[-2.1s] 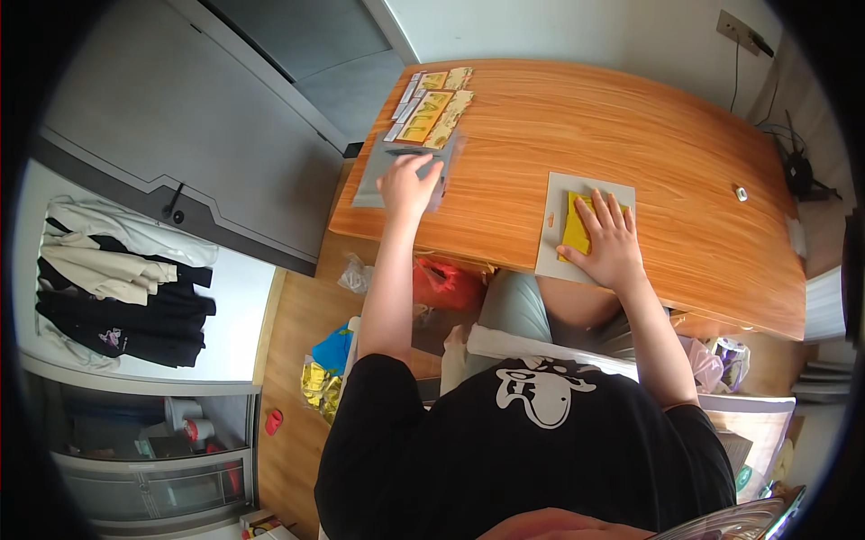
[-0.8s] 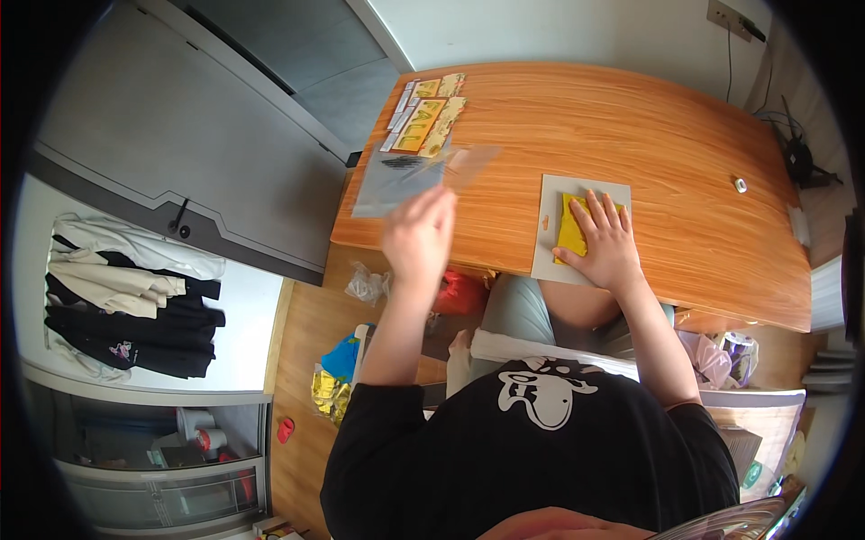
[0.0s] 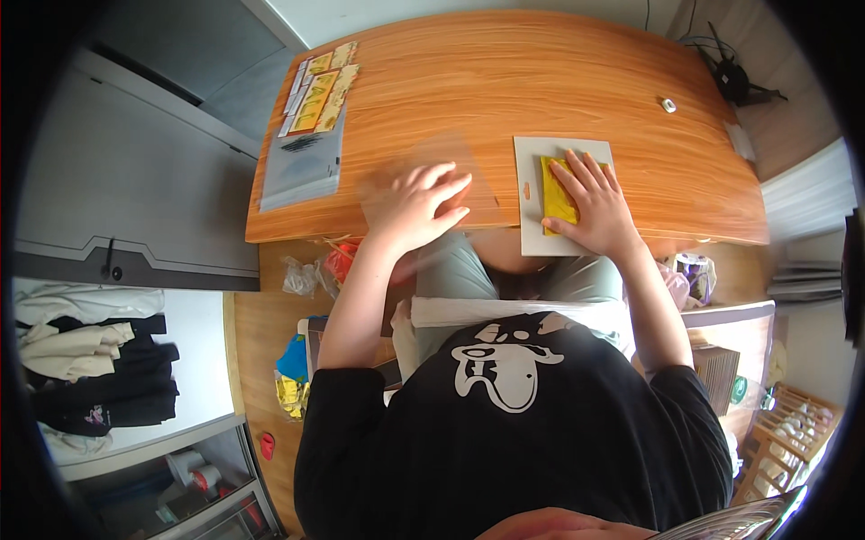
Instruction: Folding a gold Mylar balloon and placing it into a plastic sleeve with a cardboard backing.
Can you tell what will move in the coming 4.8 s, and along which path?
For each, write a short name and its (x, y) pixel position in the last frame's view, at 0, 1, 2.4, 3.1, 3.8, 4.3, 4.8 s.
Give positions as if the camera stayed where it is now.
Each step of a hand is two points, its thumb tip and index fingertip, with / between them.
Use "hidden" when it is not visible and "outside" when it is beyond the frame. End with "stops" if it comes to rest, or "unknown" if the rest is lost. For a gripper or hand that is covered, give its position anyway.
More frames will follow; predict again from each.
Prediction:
folded gold Mylar balloon: (570, 196) (557, 153) (510, 173) (482, 184) (466, 180) (452, 181) (466, 183)
gray cardboard backing: (566, 197) (560, 156) (508, 174) (471, 184) (452, 180) (441, 183) (456, 181)
clear plastic sleeve: (426, 200) (444, 170) (452, 170) (458, 183) (452, 180) (445, 183) (460, 181)
left hand: (466, 212)/(467, 179) (500, 164)/(464, 130) (481, 162)/(456, 131) (486, 184)/(457, 140) unknown
right hand: (546, 218)/(557, 161) (527, 160)/(560, 122) (498, 175)/(502, 138) (488, 161)/(505, 121) (502, 201)/(492, 173) (493, 200)/(479, 173) (533, 208)/(523, 184)

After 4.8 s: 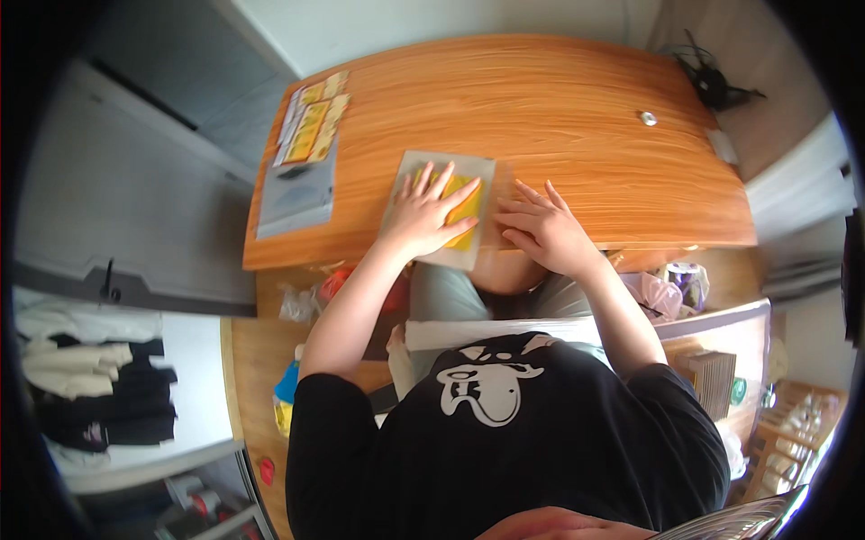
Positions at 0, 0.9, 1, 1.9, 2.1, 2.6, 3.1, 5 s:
folded gold Mylar balloon: (449, 211) (504, 208) (504, 208) (460, 199) (471, 194) (465, 198) stops
gray cardboard backing: (439, 209) (503, 206) (503, 206) (455, 201) (466, 194) (458, 196) stops
clear plastic sleeve: (443, 209) (507, 208) (507, 208) (459, 203) (470, 197) (462, 199) stops
thin clear plastic straw: hidden hidden hidden (700, 143) (726, 144) (551, 212) (545, 210) hidden
left hand: (474, 223)/(474, 179) (392, 535)/(466, 539) (412, 435)/(443, 477) (494, 210)/(472, 166) (502, 210)/(481, 165) (495, 212)/(477, 168) (496, 209)/(476, 167) (477, 197)/(461, 165)
right hand: (514, 231)/(504, 209) (710, 149)/(714, 150) (713, 151)/(715, 151) (708, 150)/(714, 153) (725, 151)/(727, 153) (574, 218)/(581, 215) (557, 215)/(566, 215) (470, 273)/(475, 231)

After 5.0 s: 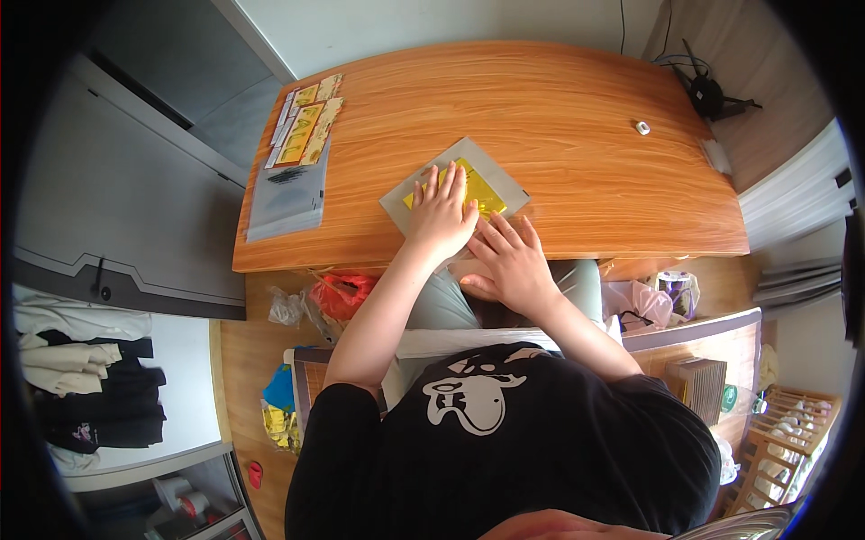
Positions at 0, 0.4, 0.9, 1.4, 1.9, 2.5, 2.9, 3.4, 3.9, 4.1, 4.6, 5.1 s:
folded gold Mylar balloon: (458, 197) (458, 198) (458, 198) (464, 199) (460, 187) hidden hidden hidden (471, 183) (482, 212) (485, 230) (486, 230)
gray cardboard backing: (454, 200) (456, 200) (457, 199) (459, 202) (455, 190) hidden hidden hidden (468, 188) (478, 215) (481, 229) (482, 230)
clear plastic sleeve: (457, 202) (458, 203) (459, 202) (463, 204) (458, 192) (457, 184) (462, 175) (464, 174) (468, 190) (478, 216) (481, 231) (482, 230)
right hand: (463, 279)/(470, 236) (466, 278)/(473, 235) (492, 249)/(495, 211) (505, 225)/(504, 215) (492, 216)/(490, 203) (455, 266)/(450, 254) (451, 244)/(449, 236) (452, 240)/(453, 234) (628, 254)/(631, 254) (624, 304)/(621, 272) (524, 284)/(519, 255) (531, 283)/(526, 258)

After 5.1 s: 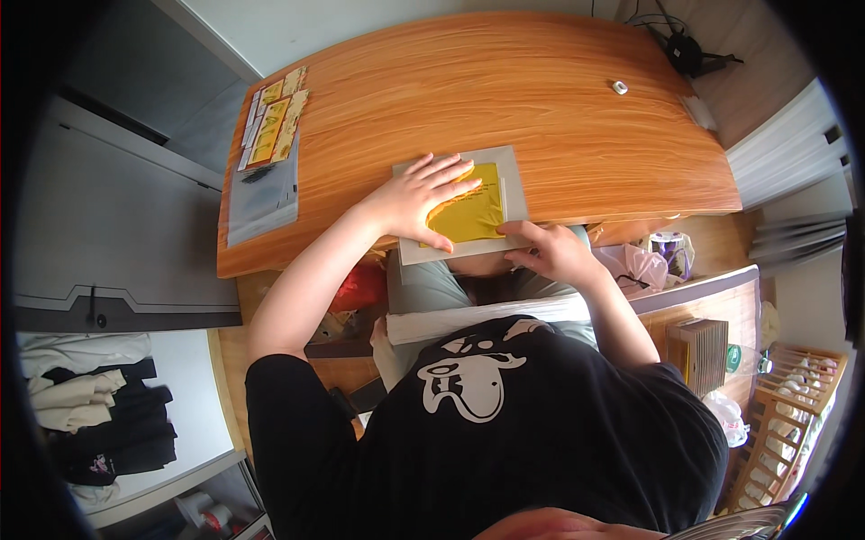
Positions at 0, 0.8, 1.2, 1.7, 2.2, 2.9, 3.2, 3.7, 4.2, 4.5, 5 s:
folded gold Mylar balloon: (465, 205) (464, 203) (471, 206) (471, 214) (472, 216) (468, 213) (468, 210) (467, 210) (470, 216) (474, 222) (469, 233)
gray cardboard backing: (461, 205) (462, 204) (470, 205) (471, 212) (471, 214) (468, 210) (468, 208) (467, 208) (470, 214) (472, 219) (468, 231)
clear plastic sleeve: (461, 205) (462, 204) (470, 205) (471, 212) (471, 214) (468, 210) (468, 208) (467, 208) (470, 214) (472, 219) (468, 231)
thin clear plastic straw: hidden hidden hidden hidden hidden hidden hidden (513, 198) (518, 206) (523, 217) (520, 232)
right hand: (517, 255)/(509, 229) (510, 251)/(506, 234) (523, 251)/(518, 239) (527, 252)/(520, 242) (527, 252)/(518, 245) (530, 252)/(529, 243) (532, 244)/(536, 248) (531, 240)/(538, 243) (540, 242)/(551, 230) (545, 247)/(544, 238) (539, 259)/(533, 262)

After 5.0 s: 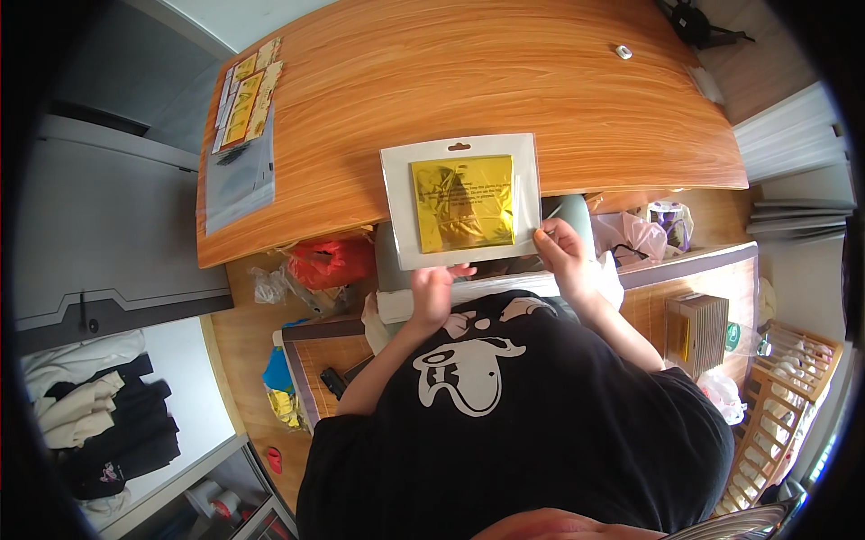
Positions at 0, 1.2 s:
folded gold Mylar balloon: (462, 204) (722, 299)
gray cardboard backing: (461, 201) (724, 292)
clear plastic sleeve: (461, 201) (724, 292)
left hand: (429, 274)/(430, 237) (484, 244)/(511, 241)
right hand: (539, 232)/(532, 235) (730, 317)/(730, 315)

